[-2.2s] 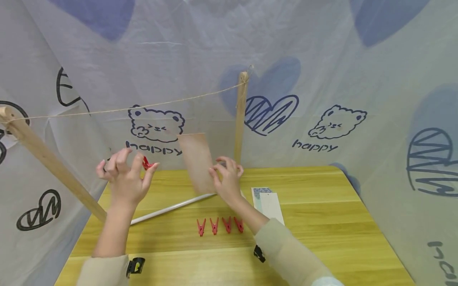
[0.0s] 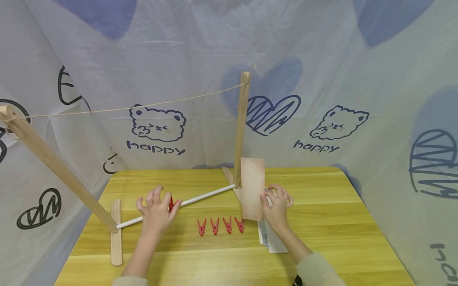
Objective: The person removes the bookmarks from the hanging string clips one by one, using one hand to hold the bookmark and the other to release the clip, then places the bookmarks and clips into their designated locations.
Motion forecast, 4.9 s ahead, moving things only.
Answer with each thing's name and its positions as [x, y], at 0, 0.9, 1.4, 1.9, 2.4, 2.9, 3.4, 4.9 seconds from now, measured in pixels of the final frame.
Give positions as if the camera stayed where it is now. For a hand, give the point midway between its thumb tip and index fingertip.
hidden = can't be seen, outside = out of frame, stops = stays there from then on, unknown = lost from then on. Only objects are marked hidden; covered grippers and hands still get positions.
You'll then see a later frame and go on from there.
pale pink paper bookmark: [253, 188] [266, 202] [274, 211] [280, 218] [281, 222] [280, 223] [278, 224] [277, 227]
red plastic clip: [171, 204] [179, 216] [180, 222] [182, 225] hidden hidden hidden hidden
left hand: [176, 198] [184, 207] [186, 210] [186, 214] [187, 214] [189, 215] [189, 215] [190, 219]
right hand: [257, 192] [271, 204] [279, 210] [284, 217] [285, 219] [284, 220] [282, 221] [282, 223]

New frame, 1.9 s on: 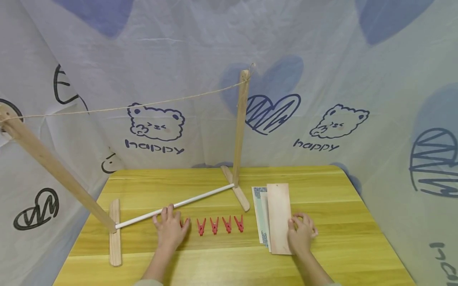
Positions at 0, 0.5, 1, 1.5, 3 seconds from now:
pale pink paper bookmark: [280, 218] [281, 222] [279, 223] [278, 224] [276, 226]

